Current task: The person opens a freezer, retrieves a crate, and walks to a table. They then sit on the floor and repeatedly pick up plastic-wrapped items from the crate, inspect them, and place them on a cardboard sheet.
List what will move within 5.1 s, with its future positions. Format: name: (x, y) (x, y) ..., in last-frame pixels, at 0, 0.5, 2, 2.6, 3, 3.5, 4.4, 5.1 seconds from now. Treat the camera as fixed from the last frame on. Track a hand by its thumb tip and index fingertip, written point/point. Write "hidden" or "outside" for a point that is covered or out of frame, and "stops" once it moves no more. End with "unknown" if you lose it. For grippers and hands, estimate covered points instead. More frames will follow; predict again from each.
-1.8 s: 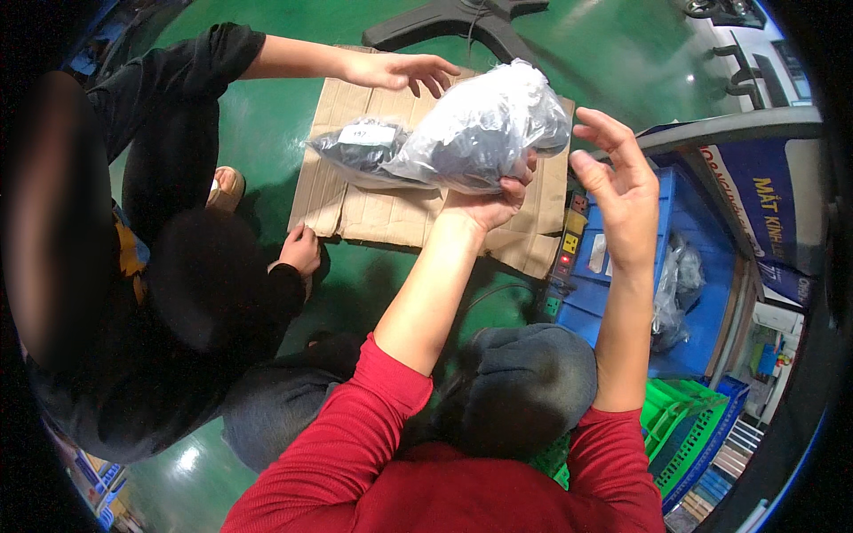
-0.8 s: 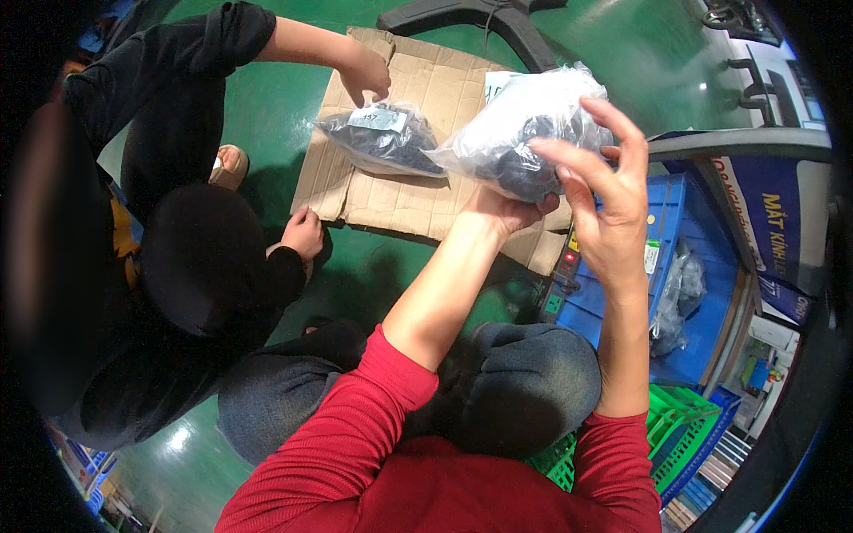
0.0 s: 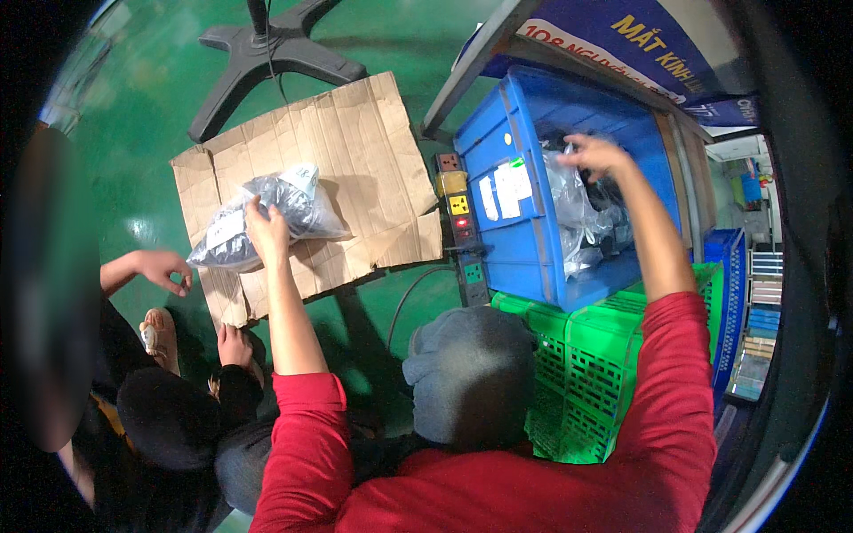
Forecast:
clear bag of dark parts with pale label: (296, 203) (327, 217) stops
small whitish bag of dark parts: (573, 193) (622, 139) (447, 189) (401, 159) (287, 191) (278, 193) stops
knotted clear bag labeled 229: hidden hidden hidden hidden (594, 233) (591, 220) (485, 160) (343, 102)
left hand: (271, 206)/(260, 198) (396, 166)/(396, 145) (360, 153)/(407, 161) (338, 150)/(351, 141) (254, 203)/(240, 198) (275, 154)/(278, 140) (439, 219)/(432, 141) (319, 169)/(299, 153)
right hand: (562, 159)/(569, 143) (650, 137)/(639, 110) (418, 126)/(412, 119) (426, 116)/(416, 90) (590, 179)/(590, 161) (624, 221)/(624, 211) (613, 125)/(597, 106) (366, 53)/(360, 42)

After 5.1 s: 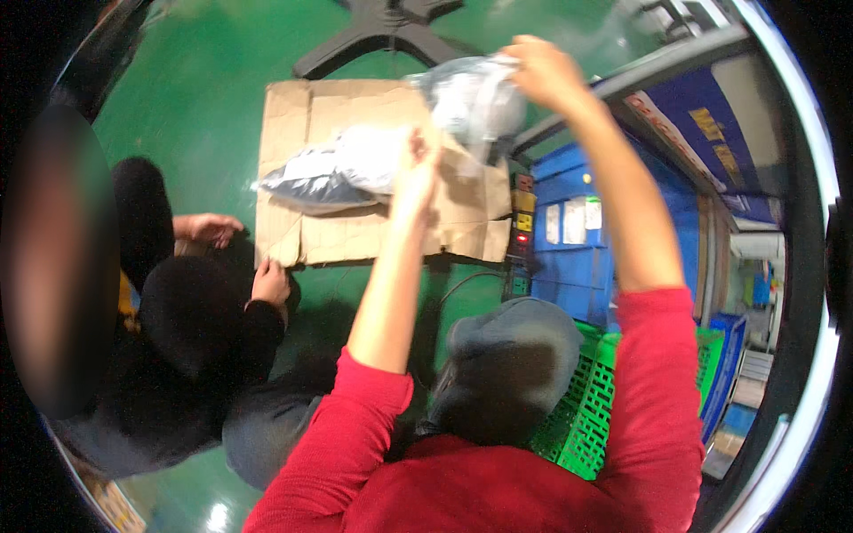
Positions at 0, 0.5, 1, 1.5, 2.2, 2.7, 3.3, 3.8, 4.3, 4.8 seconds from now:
knotted clear bag labeled 229: (473, 104) (411, 100) stops
clear bag labeled 206: hidden hidden hidden (627, 209) (589, 184) (533, 157) (510, 163) (524, 162) (537, 178) (388, 137)
left hand: (450, 149)/(427, 129) (419, 148)/(397, 125) (453, 161)/(442, 138) (507, 177)/(507, 159) (575, 207)/(552, 157) (518, 179)/(468, 124) (426, 136)/(431, 102) (481, 187)/(431, 112) (550, 238)/(503, 161) (324, 153)/(285, 138)
right hand: (520, 75)/(515, 64) (543, 140)/(542, 129) (632, 201)/(627, 180) (651, 221)/(652, 198) (627, 181)/(617, 186) (580, 145)/(552, 124) (534, 159)/(529, 130) (556, 164)/(573, 141) (597, 167)/(600, 153) (412, 118)/(407, 101)

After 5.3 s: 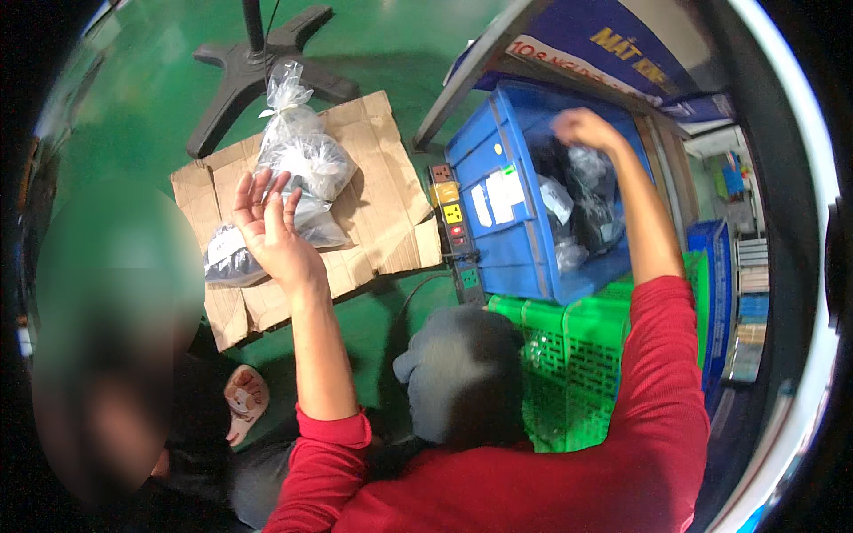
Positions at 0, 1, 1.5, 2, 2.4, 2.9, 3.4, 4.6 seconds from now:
clear bag labeled 145-20: hidden (593, 190) (523, 178) (414, 167) (392, 179) (284, 233) (274, 236) (228, 259)
left hand: (262, 196)/(241, 177) (381, 188)/(385, 173) (491, 258)/(500, 182) (378, 229)/(387, 170) (377, 220)/(365, 182) (222, 249)/(266, 193) (215, 242)/(241, 193) (185, 274)/(184, 277)
right hand: (550, 136)/(545, 131) (616, 175)/(611, 168) (603, 135)/(566, 122) (461, 101)/(434, 102) (418, 114)/(402, 123) (313, 175)/(308, 155) (263, 192)/(260, 133) (542, 188)/(552, 175)

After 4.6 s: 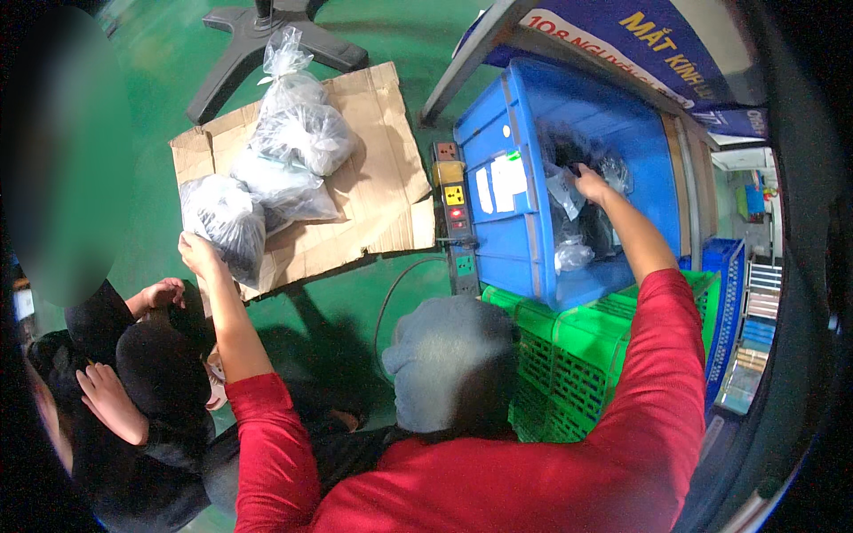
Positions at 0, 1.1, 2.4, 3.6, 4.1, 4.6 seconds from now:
clear bag labeled 145-20: (224, 224) (214, 240) stops
clear bag labeled 239-20: hidden (601, 174) (259, 172) (252, 183) stops
clear bag labeled 251: hidden hidden hidden (638, 197) (563, 178) (467, 154)
left hand: (180, 236)/(181, 239) (445, 194)/(417, 120) (224, 165)/(241, 156) (332, 136)/(312, 104) (492, 227)/(534, 180) (344, 184)/(413, 153)
right hand: (558, 178)/(571, 166) (658, 147)/(634, 158) (558, 133)/(546, 119) (670, 190)/(676, 200) (629, 112)/(634, 164) (476, 67)/(480, 99)

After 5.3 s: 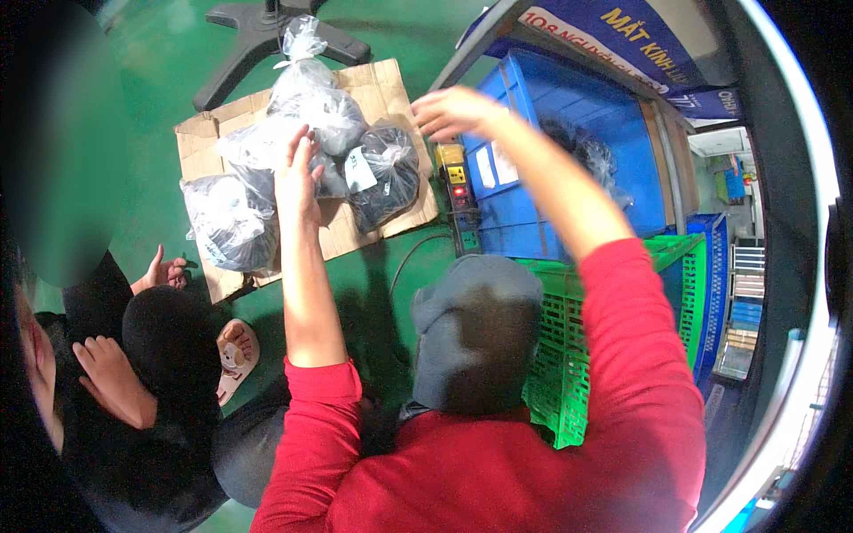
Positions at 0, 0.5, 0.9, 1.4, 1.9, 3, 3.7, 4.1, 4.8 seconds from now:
large flat bag labeled 263: hidden hidden (571, 233) (584, 227) (635, 185) (394, 128) (290, 166) stops
left hand: (309, 135)/(311, 124) (335, 67)/(343, 57) (396, 93)/(402, 84) (354, 122)/(360, 111) (476, 141)/(485, 141) (328, 181)/(333, 145) (234, 177)/(210, 177) (230, 166)/(215, 154) (243, 121)/(243, 108)
right hand: (425, 113)/(419, 111) (548, 243)/(541, 225) (573, 226)/(562, 208) (590, 230)/(585, 217) (694, 171)/(685, 167) (556, 150)/(525, 136) (595, 184)/(590, 179) (544, 218)/(543, 205) (605, 195)/(605, 189)

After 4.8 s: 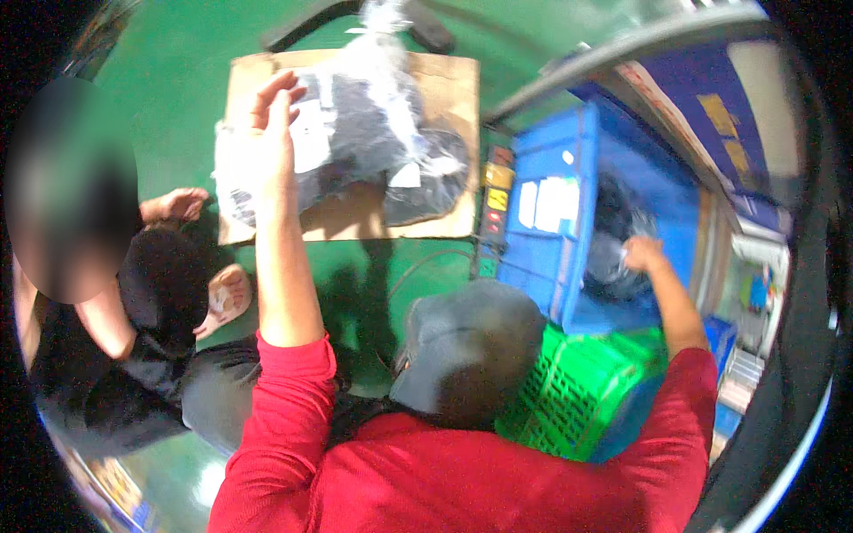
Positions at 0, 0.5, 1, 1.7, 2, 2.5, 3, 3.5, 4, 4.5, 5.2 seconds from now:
gathered clear bag of black parts: (609, 260) (664, 235) (502, 170) (435, 95) (453, 95) stops
small loose bag of dark parts: hidden hidden hidden hidden hidden hidden (638, 263) (590, 216) (440, 174) (452, 187) (377, 212)
left hand: (290, 87)/(294, 72) (533, 200)/(537, 155) (479, 206)/(478, 141) (430, 175)/(435, 160) (428, 134)/(436, 124) (456, 150)/(465, 136) (504, 168)/(513, 157) (542, 213)/(543, 155) (418, 154)/(408, 131) (424, 155)/(420, 126) (485, 174)/(491, 158)
right hand: (631, 264)/(634, 257) (720, 284)/(714, 251) (614, 204)/(612, 182) (470, 114)/(471, 106) (613, 163)/(605, 154) (559, 299)/(552, 271) (656, 256)/(654, 255) (637, 169)/(612, 164) (639, 194)/(633, 190) (605, 182)/(608, 161) (672, 232)/(672, 227)

